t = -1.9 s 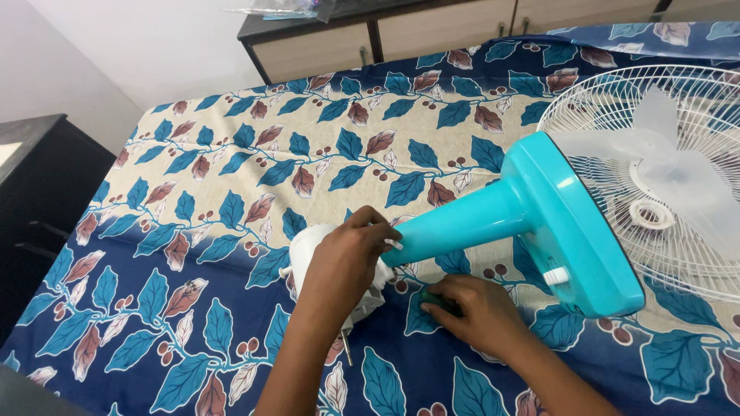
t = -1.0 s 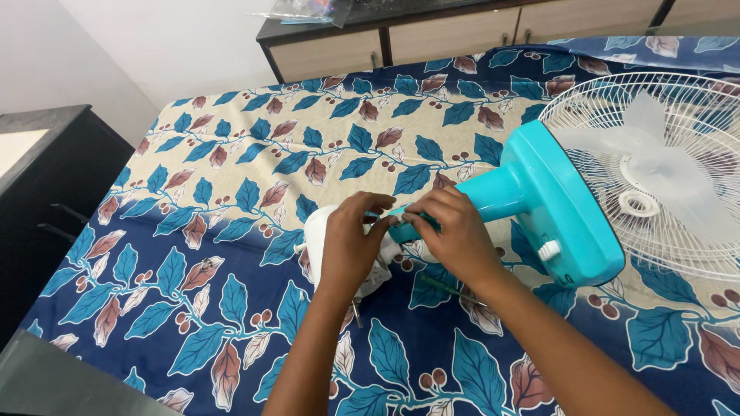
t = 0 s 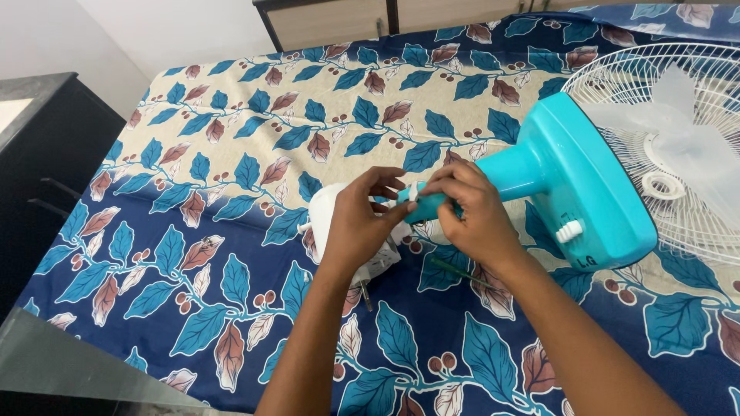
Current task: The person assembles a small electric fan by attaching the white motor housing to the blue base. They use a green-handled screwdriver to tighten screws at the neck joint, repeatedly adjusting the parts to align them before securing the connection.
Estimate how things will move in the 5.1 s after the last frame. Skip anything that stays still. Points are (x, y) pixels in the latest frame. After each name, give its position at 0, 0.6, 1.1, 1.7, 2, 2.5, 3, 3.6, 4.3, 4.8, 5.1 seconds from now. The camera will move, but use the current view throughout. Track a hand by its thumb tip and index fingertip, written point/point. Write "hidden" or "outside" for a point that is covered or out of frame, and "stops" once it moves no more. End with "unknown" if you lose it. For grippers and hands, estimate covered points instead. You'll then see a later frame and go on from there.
left hand: (413, 209)/(402, 172) (409, 207)/(400, 174) (400, 198)/(389, 165) (398, 194)/(382, 165) (385, 192)/(375, 160) (413, 211)/(399, 167) (409, 200)/(397, 170) (405, 201)/(398, 172) (409, 208)/(407, 173) (403, 201)/(396, 170) (414, 210)/(402, 163)

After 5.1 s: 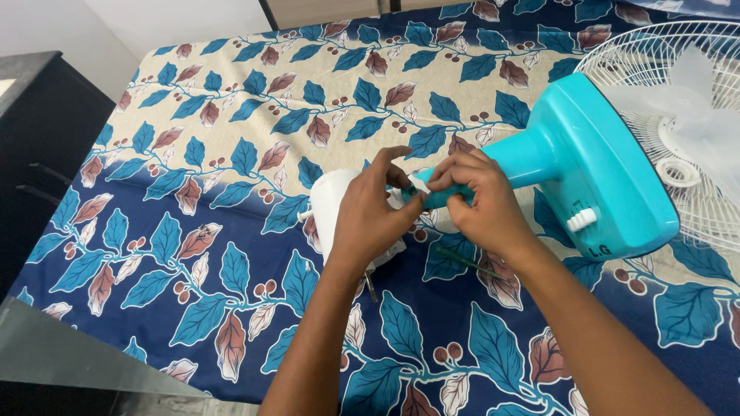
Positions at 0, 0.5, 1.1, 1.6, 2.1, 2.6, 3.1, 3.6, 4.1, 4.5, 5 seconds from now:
turquoise table fan body with white motor housing: (513, 162) (511, 163) (511, 166) (512, 166) (510, 171) (509, 172) (498, 174) (499, 133) (467, 112) (422, 112) (402, 122)
left hand: (422, 200)/(409, 150) (427, 203)/(407, 156) (427, 208)/(411, 153) (412, 198)/(403, 152) (403, 194)/(402, 153) (397, 204)/(421, 156) (313, 212)/(304, 182) (307, 305)/(296, 284) (320, 301)/(307, 278) (325, 298)/(311, 278) (343, 279)/(323, 250)
right hand: (456, 197)/(436, 192) (465, 203)/(431, 195) (455, 199)/(431, 181) (452, 192)/(438, 179) (464, 206)/(440, 200) (472, 219)/(424, 211) (459, 220)/(431, 155) (437, 156)/(437, 115) (434, 98)/(449, 87) (396, 108)/(406, 105) (379, 124)/(385, 116)

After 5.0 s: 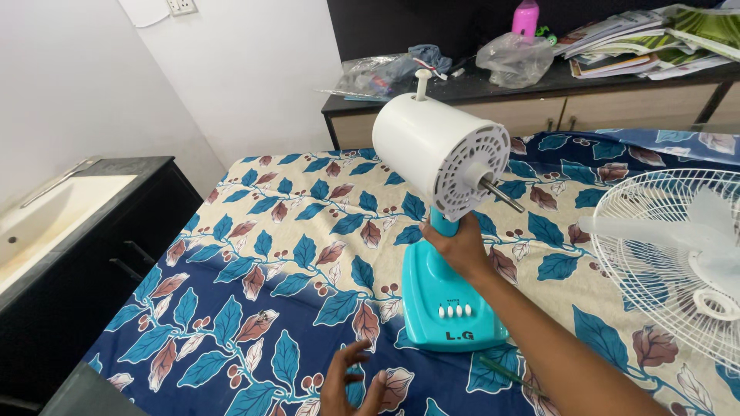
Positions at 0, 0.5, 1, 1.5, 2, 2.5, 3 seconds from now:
turquoise table fan body with white motor housing: (446, 229) (452, 237) (452, 231) (451, 233) (448, 230) (445, 233) (462, 222)
left hand: (382, 374)/(364, 341) (463, 215)/(389, 129) (431, 166)/(400, 103) (414, 161)/(399, 102) (397, 158)/(406, 99) (463, 249)/(457, 216) (484, 219)/(477, 199)
right hand: (426, 229)/(431, 223) (491, 163)/(489, 128) (475, 158)/(484, 131) (465, 161)/(478, 132) (457, 177)/(476, 145) (461, 184)/(400, 172) (466, 155)/(392, 164)

